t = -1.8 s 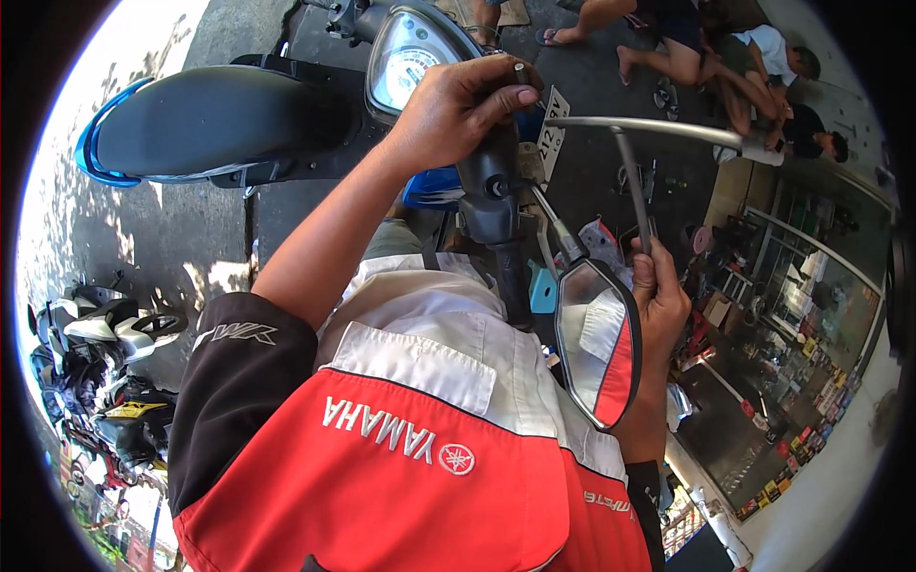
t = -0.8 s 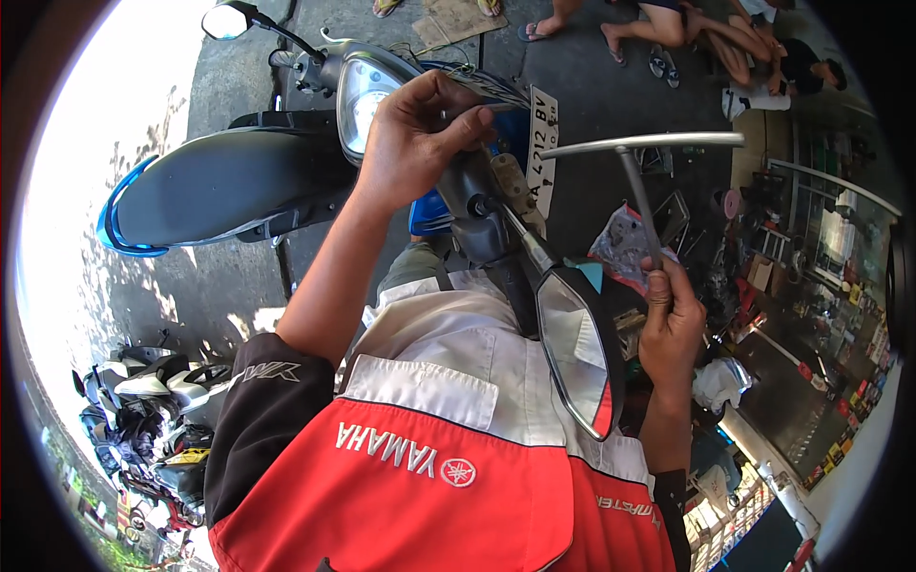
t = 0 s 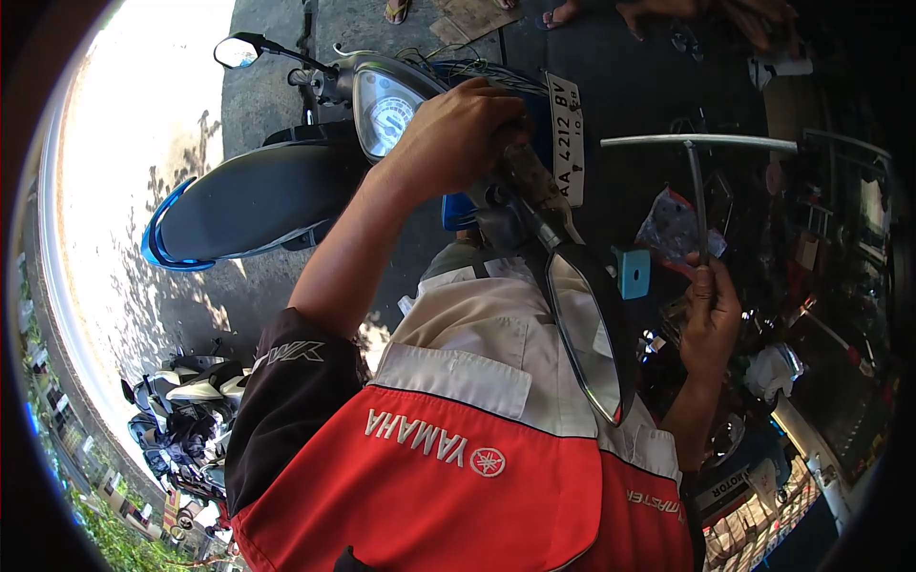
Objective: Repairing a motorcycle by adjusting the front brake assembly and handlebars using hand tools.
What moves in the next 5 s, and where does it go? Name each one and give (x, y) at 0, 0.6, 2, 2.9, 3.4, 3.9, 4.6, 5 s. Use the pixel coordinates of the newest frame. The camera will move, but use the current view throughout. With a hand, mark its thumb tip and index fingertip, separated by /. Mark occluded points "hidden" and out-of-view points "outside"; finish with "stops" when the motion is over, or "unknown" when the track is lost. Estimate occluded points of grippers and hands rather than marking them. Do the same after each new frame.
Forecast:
metal T-handle socket wrench: (701, 222) (705, 207) (612, 172) (636, 160) (631, 156) (630, 160) (640, 48) (603, 41)
left hand: (517, 128)/(521, 124) (519, 126)/(517, 122) (524, 136)/(534, 121) (526, 133)/(537, 120) (526, 135)/(534, 120) (526, 134)/(535, 118) (533, 138)/(540, 122) (534, 141)/(540, 126)
right hand: (701, 268)/(690, 258) (702, 262)/(689, 246) (653, 220)/(646, 190) (661, 212)/(656, 177) (660, 207)/(656, 173) (657, 208)/(657, 179) (730, 22)/outside (686, 8)/outside

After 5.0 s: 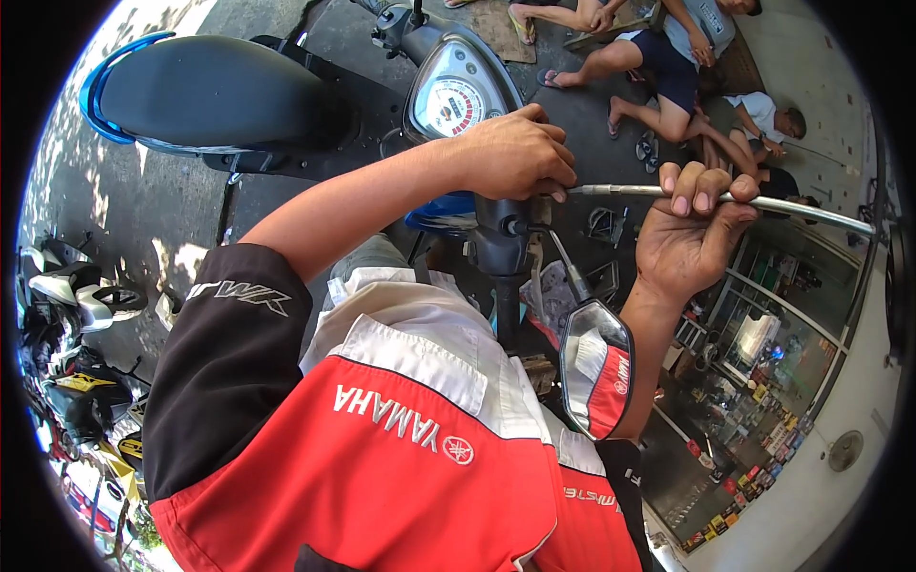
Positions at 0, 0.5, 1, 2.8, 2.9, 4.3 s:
metal T-handle socket wrench: (694, 192) (711, 191) (705, 213) (729, 302) (725, 306) (725, 236)
small metal screwdriver bit: (570, 190) hidden hidden (578, 222) (578, 223) hidden
left hand: (554, 195)/(563, 186) (560, 201)/(554, 187) (561, 206)/(556, 191) (558, 227)/(564, 217) (558, 228)/(564, 218) (546, 227)/(564, 215)
right hand: (751, 214)/(740, 184) (875, 264)/(860, 263) (831, 183)/(833, 234) (812, 337)/(814, 290) (805, 337)/(806, 291) (764, 256)/(745, 228)

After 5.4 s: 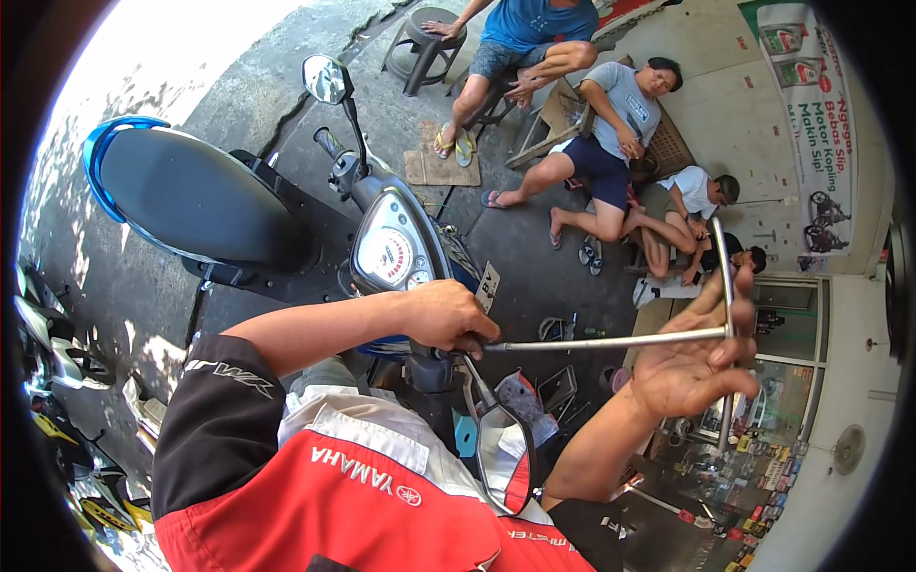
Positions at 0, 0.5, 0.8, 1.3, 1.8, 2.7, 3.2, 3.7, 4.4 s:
metal T-handle socket wrench: (615, 342) (624, 332) (625, 325) (624, 321) (622, 325) (620, 324) (612, 300) (612, 301) (606, 292)
left hand: (471, 354)/(490, 340) (525, 359)/(532, 341) (525, 366)/(522, 340) (520, 366)/(534, 353) (525, 372)/(532, 351) (505, 356)/(520, 339) (493, 331)/(509, 317) (502, 328)/(514, 324) (523, 329)/(523, 305)
right hand: (760, 384)/(724, 350) (706, 323)/(692, 304) (669, 336)/(672, 302) (675, 340)/(670, 304) (676, 340)/(667, 305) (686, 338)/(683, 299) (673, 314)/(671, 275) (657, 306)/(658, 275) (665, 315)/(649, 267)

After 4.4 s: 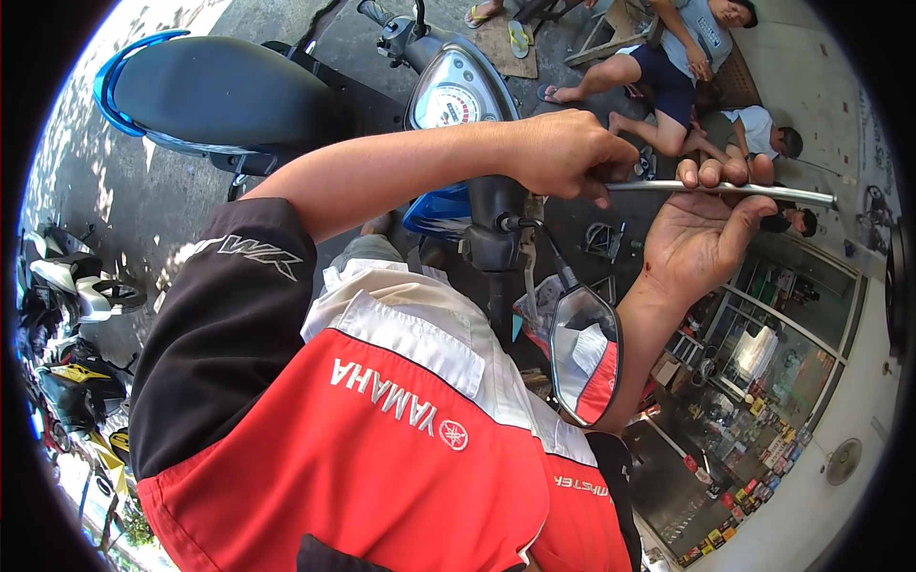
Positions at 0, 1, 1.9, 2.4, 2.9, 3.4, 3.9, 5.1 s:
metal T-handle socket wrench: (694, 186) (691, 187) (584, 112) (308, 255) (371, 139) (363, 141) (357, 165) (357, 165)
motorcycle handlebar with speedometer and mirrors: (465, 110) (465, 110) (465, 110) (470, 109) (478, 51) (487, 71) (458, 129) (458, 129)
left hand: (605, 206)/(607, 179) (551, 199)/(570, 183) (446, 181)/(428, 176) (287, 312)/(285, 312) (352, 171)/(349, 171) (342, 190)/(334, 171) (303, 195)/(292, 166) (321, 381)/(302, 372)
right hand: (774, 217)/(758, 161) (759, 204)/(755, 163) (705, 184)/(694, 133) (533, 320)/(527, 306) (524, 354)/(547, 358) (517, 344)/(535, 345) (558, 284)/(562, 264) (540, 226)/(537, 181)

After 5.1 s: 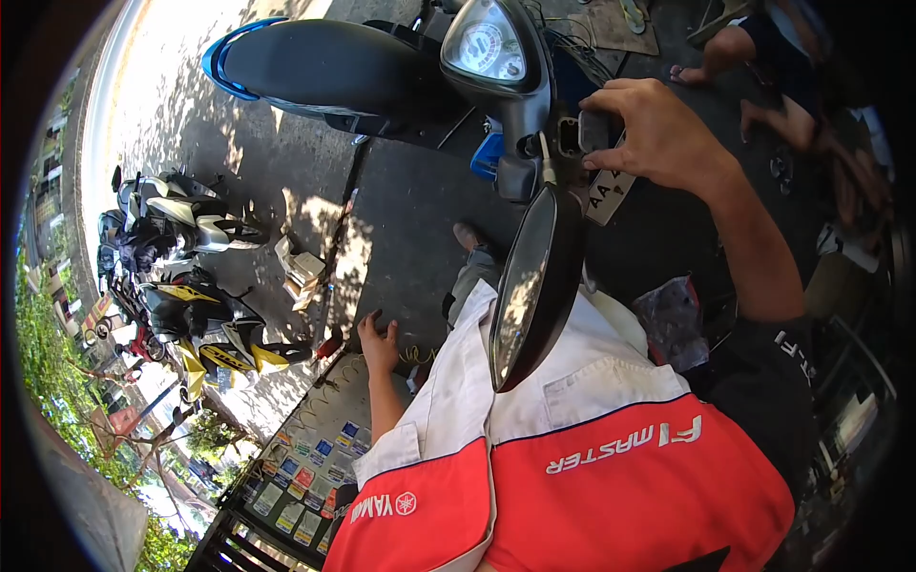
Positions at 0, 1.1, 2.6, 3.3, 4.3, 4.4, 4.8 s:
dark brake fluid reservoir cap: (594, 130) (644, 229) (578, 340) (605, 356) stops
silver front brake lever: (585, 230) (585, 230) (511, 260) (495, 260) (492, 260) (485, 253) (509, 271)
left hand: (392, 322)/(377, 310) (546, 255)/(524, 231) (490, 251)/(497, 229) (476, 249)/(503, 246) (481, 254)/(498, 250) (481, 250)/(491, 245) (481, 261)/(502, 255)
right hand: (602, 156)/(595, 103) (633, 245)/(650, 211) (561, 346)/(591, 327) (589, 359)/(620, 347) unknown

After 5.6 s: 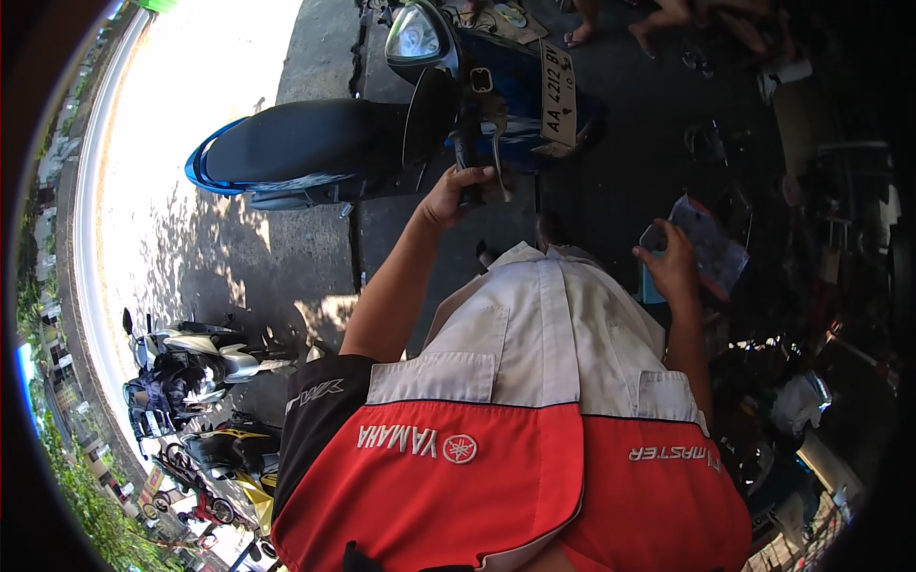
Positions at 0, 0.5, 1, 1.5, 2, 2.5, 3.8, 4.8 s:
dark brake fluid reservoir cap: (653, 239) (655, 241) (654, 241) (652, 240) (650, 236) (642, 228) (587, 140) (452, 210)
left hand: (490, 167)/(500, 167) (483, 164)/(493, 163) (486, 165)/(502, 163) (491, 170)/(516, 162) (485, 166)/(496, 166) (484, 167)/(502, 165) (482, 175)/(505, 173) (369, 389)/(376, 394)

